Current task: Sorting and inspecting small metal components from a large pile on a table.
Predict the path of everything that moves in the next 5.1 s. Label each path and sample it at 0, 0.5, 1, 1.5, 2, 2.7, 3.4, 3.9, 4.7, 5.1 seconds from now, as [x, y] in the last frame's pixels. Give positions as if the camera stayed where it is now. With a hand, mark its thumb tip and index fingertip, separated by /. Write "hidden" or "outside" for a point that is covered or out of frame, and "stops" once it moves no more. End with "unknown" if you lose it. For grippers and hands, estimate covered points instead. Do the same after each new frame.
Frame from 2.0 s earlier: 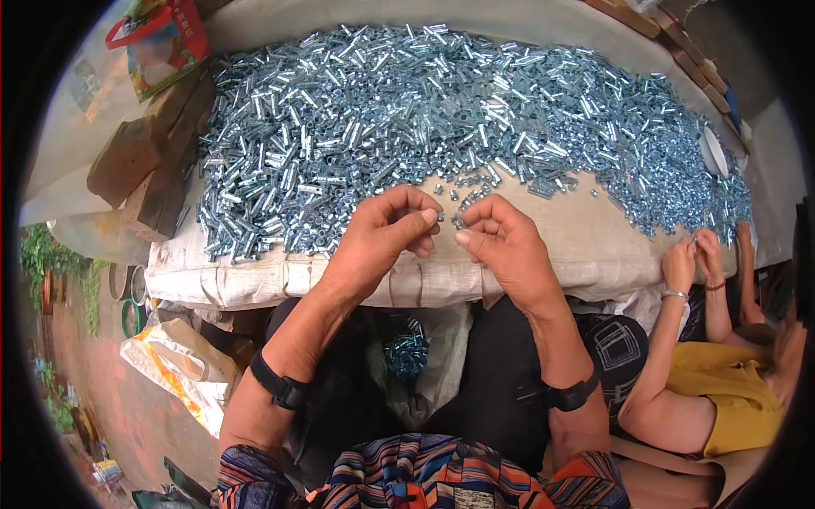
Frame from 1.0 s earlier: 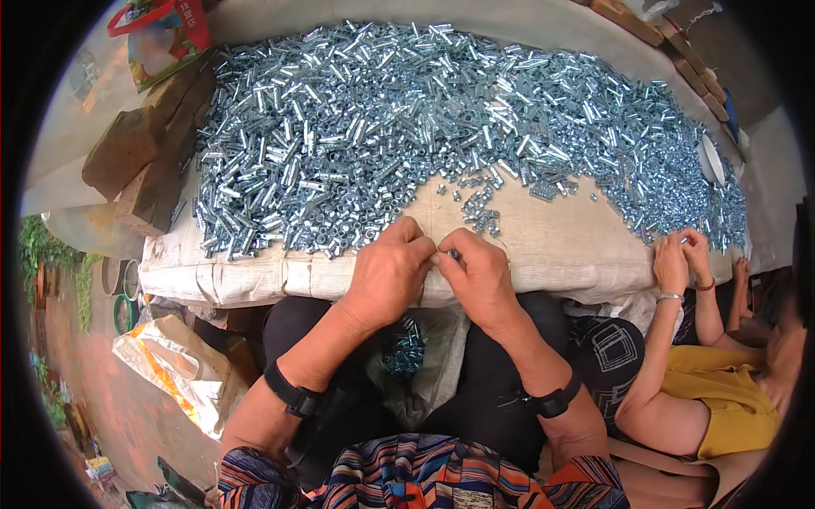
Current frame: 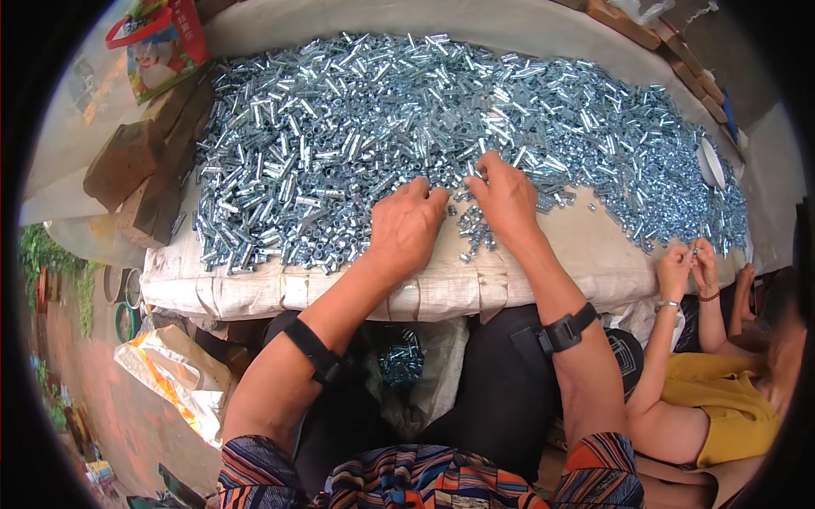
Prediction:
silver metal sleeve: hidden [460, 214] [450, 258] [446, 265] [446, 265] [446, 265] [415, 255] hidden hidden hidden
bunch of small metal nuts: [474, 224] [474, 224] [474, 224] [474, 224] [474, 224] [474, 224] [474, 224] [469, 218] [432, 215] [454, 247]
left hand: [440, 213]/[435, 208] [420, 225]/[422, 212] [421, 251]/[430, 244] [430, 261]/[436, 253] [428, 262]/[435, 254] [429, 266]/[434, 258] [401, 260]/[409, 248] [413, 262]/[418, 255] [413, 261]/[416, 254] [446, 270]/[448, 227]
right hand: [475, 179]/[486, 170] [470, 230]/[466, 209] [451, 275]/[446, 254] [456, 275]/[452, 267] [455, 276]/[450, 267] [452, 273]/[452, 268] [421, 261]/[433, 259] [449, 245]/[472, 199] [431, 225]/[428, 192] [466, 214]/[458, 196]

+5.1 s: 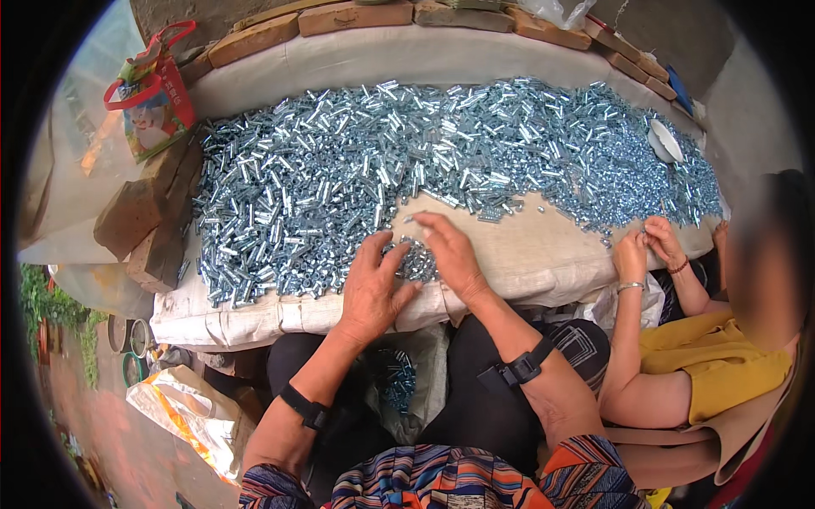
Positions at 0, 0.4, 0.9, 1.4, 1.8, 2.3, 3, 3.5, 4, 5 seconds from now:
bunch of silver metal sleeves: hidden [483, 180] [470, 177] [443, 197] [437, 229] [457, 233] [461, 231] [461, 231] [461, 231] hidden
silver metal sleeve: hidden hidden hidden hidden hidden hidden hidden [479, 223] [496, 226] [418, 294]
left hand: [415, 284]/[410, 247] [448, 279]/[454, 257] [438, 261]/[438, 240] [428, 254]/[431, 234] [406, 269]/[409, 244] [412, 273]/[413, 240] [424, 258]/[429, 249] [438, 255]/[440, 251] [434, 241]/[435, 240] [402, 293]/[405, 293]
right hand: [426, 235]/[418, 220] [461, 207]/[463, 216] [453, 174]/[474, 155] [429, 208]/[443, 185] [432, 256]/[447, 216] [467, 238]/[484, 213] [473, 239]/[480, 233] [474, 226]/[475, 221] [492, 226]/[493, 221] [433, 293]/[425, 289]

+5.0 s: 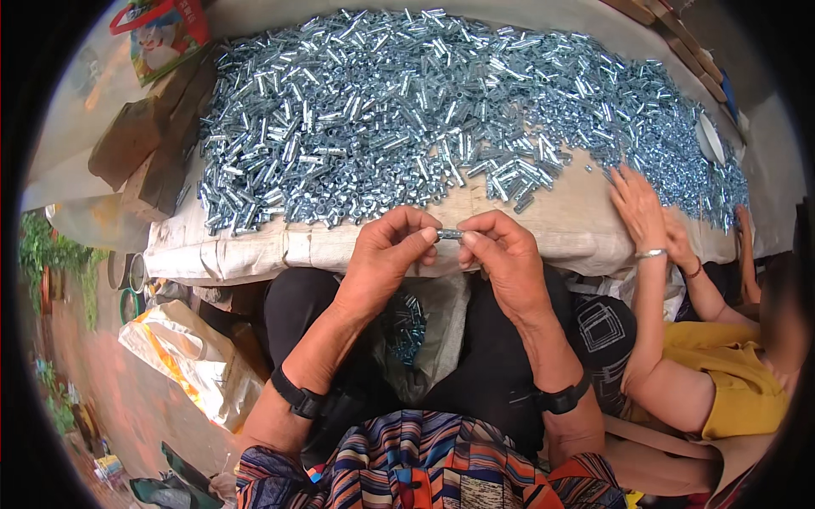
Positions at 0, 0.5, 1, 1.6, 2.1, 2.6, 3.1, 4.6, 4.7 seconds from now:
silver metal sleeve: [451, 234] [458, 232] [466, 224] [447, 237] hidden hidden hidden hidden hidden
small metal cone nut: [438, 234] [448, 232] [458, 225] hidden hidden hidden hidden hidden hidden
silver metal sleeve: hidden hidden hidden hidden hidden [446, 213] [436, 235] hidden hidden
small metal cone nut: hidden hidden hidden hidden hidden [385, 217] [419, 233] hidden hidden
left hand: [432, 231]/[436, 231] [441, 232]/[443, 231] [449, 227]/[445, 224] [358, 225]/[347, 220] [361, 229]/[346, 227] [375, 226]/[375, 219] [408, 231]/[415, 226] [362, 225]/[358, 219] [362, 225]/[358, 218]
right hand: [468, 235]/[459, 230] [475, 227]/[465, 229] [474, 222]/[472, 226] [453, 227]/[464, 227] [467, 186]/[474, 179] [459, 220]/[453, 211] [453, 240]/[447, 233] [436, 175]/[440, 173] [432, 173]/[435, 170]

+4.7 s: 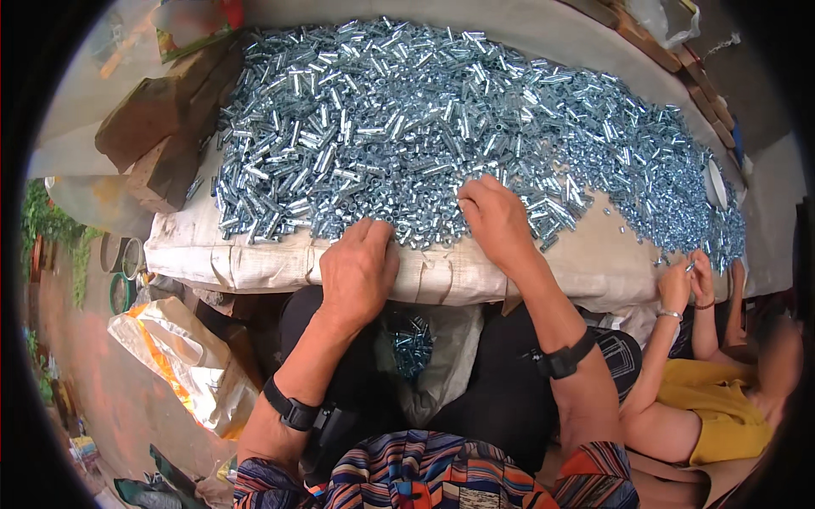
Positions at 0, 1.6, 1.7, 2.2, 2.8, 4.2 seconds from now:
silver metal sleeve: [460, 197] [456, 264] [455, 269] [478, 264] [477, 255] hidden
left hand: [391, 248]/[388, 241] [435, 265]/[442, 257] [434, 264]/[440, 259] [450, 269]/[454, 263] [417, 260]/[418, 249] [348, 237]/[344, 232]
right hand: [465, 202]/[467, 200] [466, 268]/[457, 261] [468, 273]/[459, 264] [476, 269]/[476, 262] [469, 256]/[478, 252] [462, 173]/[463, 158]

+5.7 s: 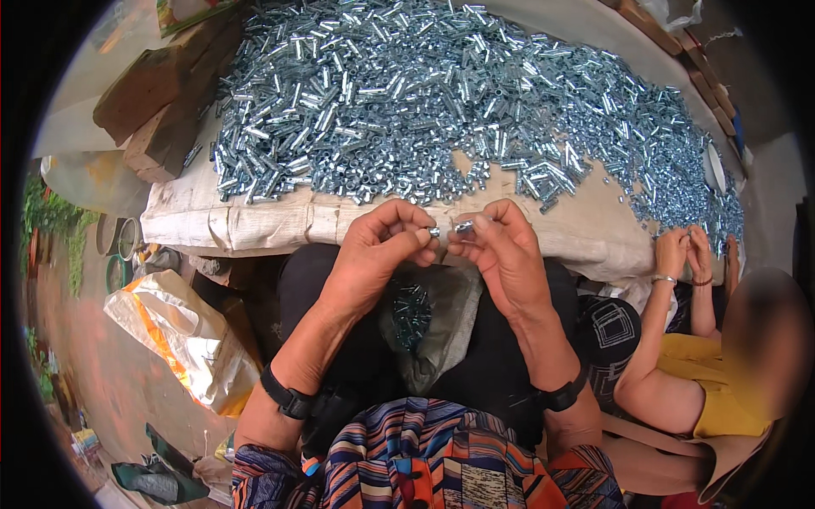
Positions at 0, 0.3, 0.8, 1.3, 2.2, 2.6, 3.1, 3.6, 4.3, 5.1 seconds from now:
silver metal sleeve: [463, 228] [449, 235] [448, 238] [453, 245] [459, 229] [458, 236] hidden hidden hidden hidden
silver metal sleeve: hidden hidden hidden hidden hidden hidden hidden hidden [450, 227] [467, 232]
small metal cone nut: hidden hidden hidden hidden hidden hidden hidden hidden [425, 226] [457, 230]
left hand: [424, 231]/[431, 225] [426, 232]/[432, 229] [427, 235]/[430, 232] [431, 237]/[434, 238] [372, 216]/[362, 212] [363, 204]/[344, 203] unknown
right hand: [479, 217]/[480, 220] [468, 231]/[469, 230] [465, 235]/[461, 238] [471, 242]/[469, 245] [447, 231]/[460, 227] [444, 237]/[457, 230] [495, 149]/[500, 152] [490, 155]/[494, 149] [469, 232]/[459, 222] [480, 234]/[474, 227]

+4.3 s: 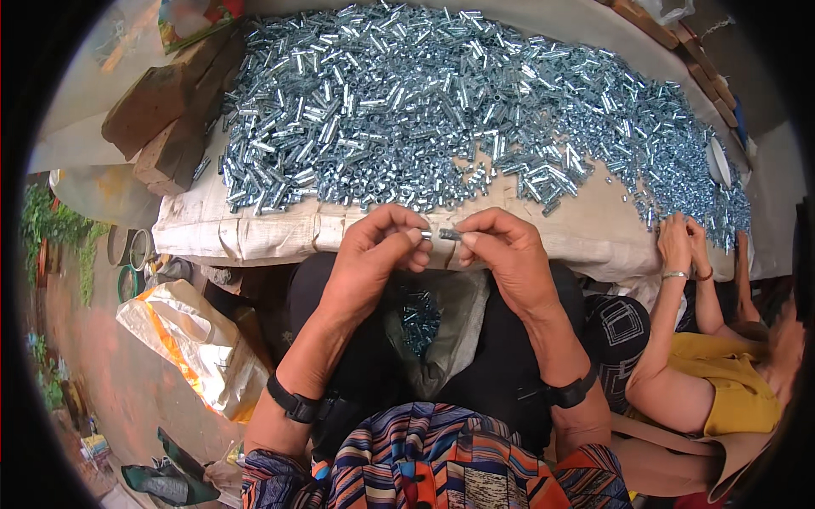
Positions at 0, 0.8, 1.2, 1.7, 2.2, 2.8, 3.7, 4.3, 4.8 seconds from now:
silver metal sleeve: [451, 234] [469, 238] [473, 233] [460, 224] hidden hidden hidden hidden hidden
small metal cone nut: [427, 234] [459, 237] hidden hidden hidden hidden hidden hidden hidden
silver metal sleeve: hidden hidden hidden hidden hidden [508, 167] [461, 245] [492, 233] [482, 234]
small metal cone nut: hidden hidden hidden hidden hidden [386, 216] [452, 243] hidden hidden
left hand: [414, 233]/[420, 228] [450, 233]/[452, 234] [450, 243]/[454, 230] [369, 216]/[357, 210] [366, 215]/[356, 209] [377, 221]/[375, 215] [445, 240]/[448, 237] [468, 234]/[465, 229] [384, 218]/[378, 206]
right hand: [470, 238]/[460, 228] [481, 240]/[476, 233] [476, 234]/[475, 226] [456, 227]/[459, 222] [507, 172]/[512, 164] [506, 170]/[504, 162] [468, 254]/[469, 244] [482, 231]/[486, 226] [466, 240]/[479, 237]

